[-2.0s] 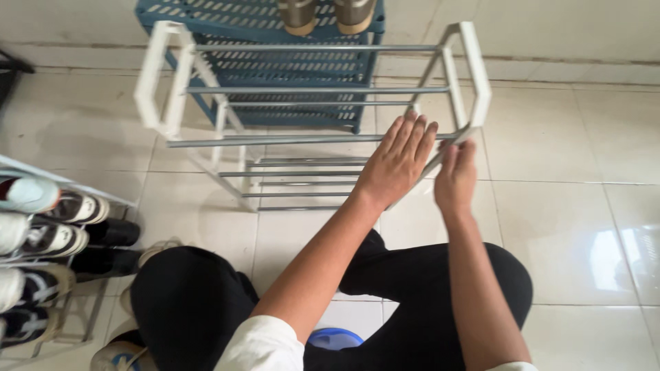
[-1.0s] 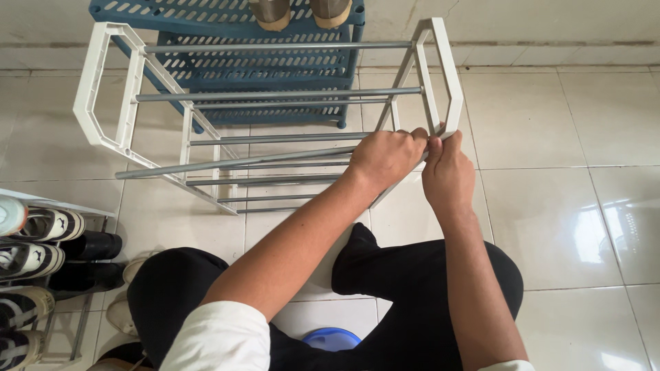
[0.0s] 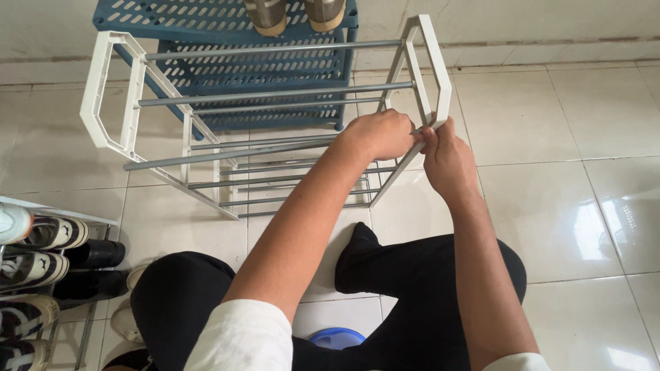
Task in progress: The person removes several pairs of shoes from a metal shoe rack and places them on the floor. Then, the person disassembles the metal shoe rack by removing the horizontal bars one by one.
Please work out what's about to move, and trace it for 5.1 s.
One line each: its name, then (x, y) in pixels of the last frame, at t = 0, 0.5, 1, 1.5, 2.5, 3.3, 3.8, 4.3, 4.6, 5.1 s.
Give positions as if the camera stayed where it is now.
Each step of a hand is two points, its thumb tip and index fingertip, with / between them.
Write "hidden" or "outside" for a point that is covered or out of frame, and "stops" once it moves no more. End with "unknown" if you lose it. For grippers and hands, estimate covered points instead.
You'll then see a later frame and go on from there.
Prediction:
white-framed metal shoe rack: (289, 126) (285, 130) (290, 123) (275, 141) (275, 141) (275, 141) (275, 141) (275, 141) (281, 150) (319, 162)
gray metal rod: (273, 149) (267, 158) (253, 175) (245, 215) (310, 226) (316, 226) (314, 216) stops
gray metal rod: (276, 94) (276, 94) (276, 94) (276, 94) (276, 94) (276, 94) (276, 94) (276, 94) (274, 93) (333, 122)
left hand: (419, 139)/(402, 142) (418, 131)/(402, 131) (379, 141)/(377, 143) (356, 188)/(356, 190) (297, 231)/(288, 226) (274, 247)/(268, 226) (273, 237)/(261, 224) (295, 241)/(286, 221) (270, 197)/(265, 185) (183, 136)/(156, 104)
right hand: (429, 128)/(433, 128) (429, 126)/(434, 127) (432, 120)/(433, 116) (385, 192)/(391, 162) (342, 223)/(339, 222) (341, 233)/(340, 230) (322, 220)/(315, 212) (304, 138)/(304, 108) (310, 98)/(307, 81) (365, 127)/(363, 127)

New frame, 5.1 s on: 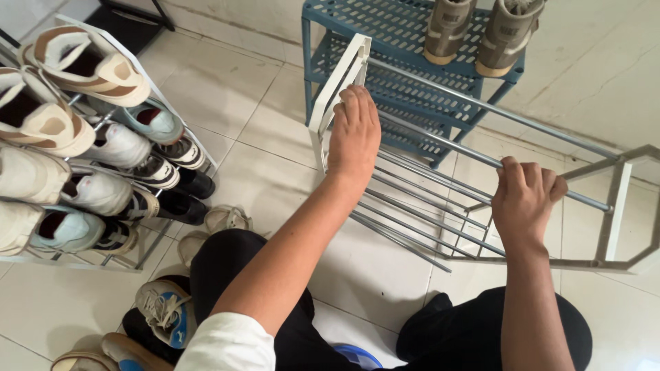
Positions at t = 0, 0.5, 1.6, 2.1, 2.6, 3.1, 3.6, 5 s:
white-framed metal shoe rack: (443, 185) (448, 197) (448, 208) (445, 201) (444, 203) (441, 200) (441, 203) (435, 199)
gray metal rod: (480, 157) (475, 166) (476, 197) (477, 198) (473, 196) (474, 194) (476, 198) (459, 191)
left hand: (356, 117)/(354, 84) (331, 121)/(325, 112) (324, 150)/(316, 126) (323, 147)/(314, 131) (320, 142)/(312, 125) (326, 145)/(322, 121) (322, 147)/(326, 115) (323, 138)/(322, 135)
right hand: (505, 173)/(504, 172) (427, 171)/(437, 148) (348, 150)/(357, 151) (349, 150)/(350, 157) (347, 153)/(352, 153) (352, 150)/(353, 149) (346, 153)/(355, 151) (340, 149)/(347, 151)

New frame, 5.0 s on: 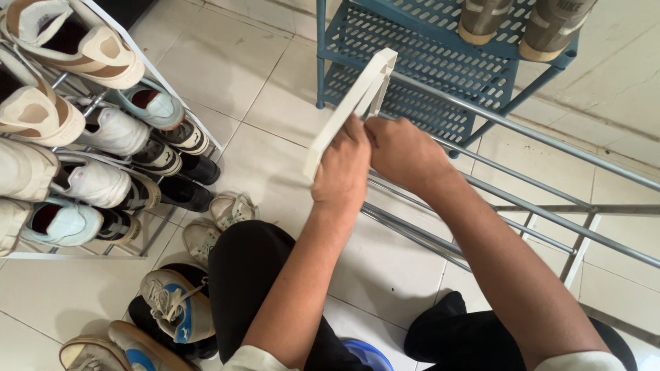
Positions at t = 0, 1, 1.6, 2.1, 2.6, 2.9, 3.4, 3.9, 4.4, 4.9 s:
white-framed metal shoe rack: (474, 201) (481, 189) (463, 188) (482, 180) (472, 180) (441, 189) (431, 185) (425, 186) (430, 182) (438, 158)
gray metal rod: (510, 198) (528, 193) (470, 180) (504, 166) (492, 159) (466, 178) (453, 169) (439, 165) (403, 162) (410, 149)
left hand: (345, 125)/(343, 120) (354, 131)/(354, 95) (366, 144)/(333, 102) (603, 230)/(657, 212) (629, 212)/(598, 203) (602, 197)/(597, 195) (594, 186)/(601, 185) (583, 178)/(576, 178) (566, 186)/(531, 177) (526, 184)/(530, 178)
right hand: (365, 139)/(371, 140) (511, 196)/(533, 172) (614, 242)/outside (650, 222)/outside (605, 262)/(657, 233) (613, 221)/outside (620, 204)/(647, 192) (613, 203)/(640, 191) (616, 197)/(650, 187) (619, 175)/outside

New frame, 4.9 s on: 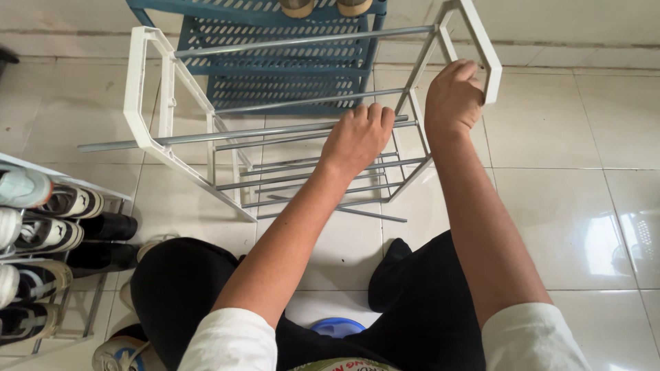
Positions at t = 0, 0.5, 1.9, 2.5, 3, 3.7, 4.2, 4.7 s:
white-framed metal shoe rack: (309, 129) (301, 123) (301, 123) (301, 123) (301, 123) (301, 123) (320, 111) (329, 124)
gray metal rod: (242, 133) (263, 150) (364, 212) (350, 214) (347, 218) (322, 220) stops
gray metal rod: (304, 41) (304, 41) (304, 41) (304, 41) (304, 41) (304, 41) (270, 3) (259, 28)
left hand: (376, 124)/(376, 118) (366, 157)/(370, 149) (292, 220)/(292, 207) (291, 236)/(286, 212) (292, 226)/(281, 198) (289, 202)/(289, 195) (251, 122)/(238, 110) (217, 84)/(182, 55)
right hand: (451, 88)/(470, 61) (397, 164)/(401, 157) (367, 220)/(366, 218) (362, 219)/(359, 213) (375, 224)/(371, 220) (308, 161)/(308, 154) (341, 44)/outside (343, 70)/(348, 30)

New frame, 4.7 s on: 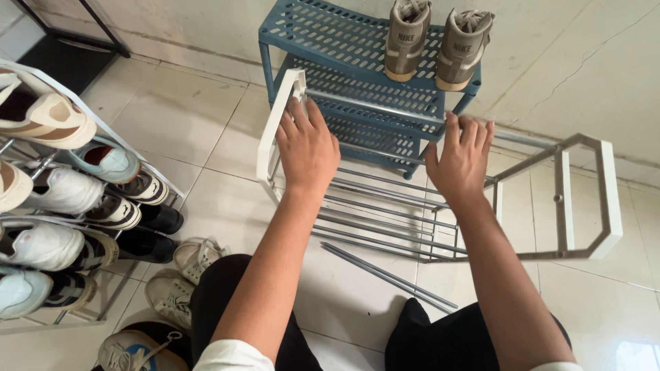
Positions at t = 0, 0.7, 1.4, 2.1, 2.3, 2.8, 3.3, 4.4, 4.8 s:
white-framed metal shoe rack: (412, 191) (410, 208) (408, 211) (402, 214) (400, 215) (404, 214) (401, 213) (396, 214) (393, 215)
gray metal rod: (428, 120) (429, 139) (435, 150) (430, 156) (433, 158) (435, 158) (429, 156) (416, 153) (401, 157)
left hand: (323, 132)/(304, 103) (286, 118)/(281, 114) (285, 133)/(279, 132) (279, 139)/(273, 128) (278, 138)/(273, 129) (275, 138)/(270, 125) (276, 135)/(269, 127) (281, 131)/(265, 119) (332, 185)/(299, 147)
right hand: (433, 145)/(450, 115) (321, 133)/(313, 106) (301, 121)/(319, 133) (285, 126)/(288, 132) (287, 125)/(288, 131) (291, 125)/(288, 130) (281, 124)/(301, 131) (486, 174)/(500, 168) (480, 172)/(487, 171)

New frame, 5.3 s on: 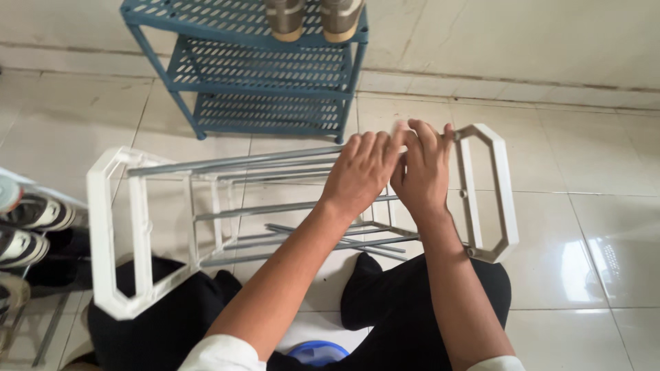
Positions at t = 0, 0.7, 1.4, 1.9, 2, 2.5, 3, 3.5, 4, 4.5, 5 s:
white-framed metal shoe rack: (304, 206) (310, 209) (301, 211) (301, 207) (301, 206) (300, 211) (302, 216) (304, 219) stops
gray metal rod: (289, 155) (299, 167) (279, 164) (276, 164) (277, 163) (281, 169) (278, 175) (282, 176) (286, 183) (286, 177) (282, 186)
left hand: (384, 153)/(399, 119) (382, 167)/(390, 132) (430, 140)/(435, 111) (427, 132)/(418, 135) (434, 134)/(419, 138) (425, 147)/(422, 135) (425, 137)/(421, 144) (428, 148)/(432, 131) (436, 135)/(426, 141) (435, 133)/(426, 137) (448, 128)/(426, 142)
right hand: (400, 150)/(405, 132) (442, 156)/(447, 168) (455, 133)/(449, 140) (447, 142)/(452, 145) (447, 142)/(453, 144) (453, 138)/(445, 140) (458, 125)/(446, 138) (457, 131)/(450, 141) (458, 129)/(449, 147) (456, 129)/(449, 144) (456, 126)/(448, 139)

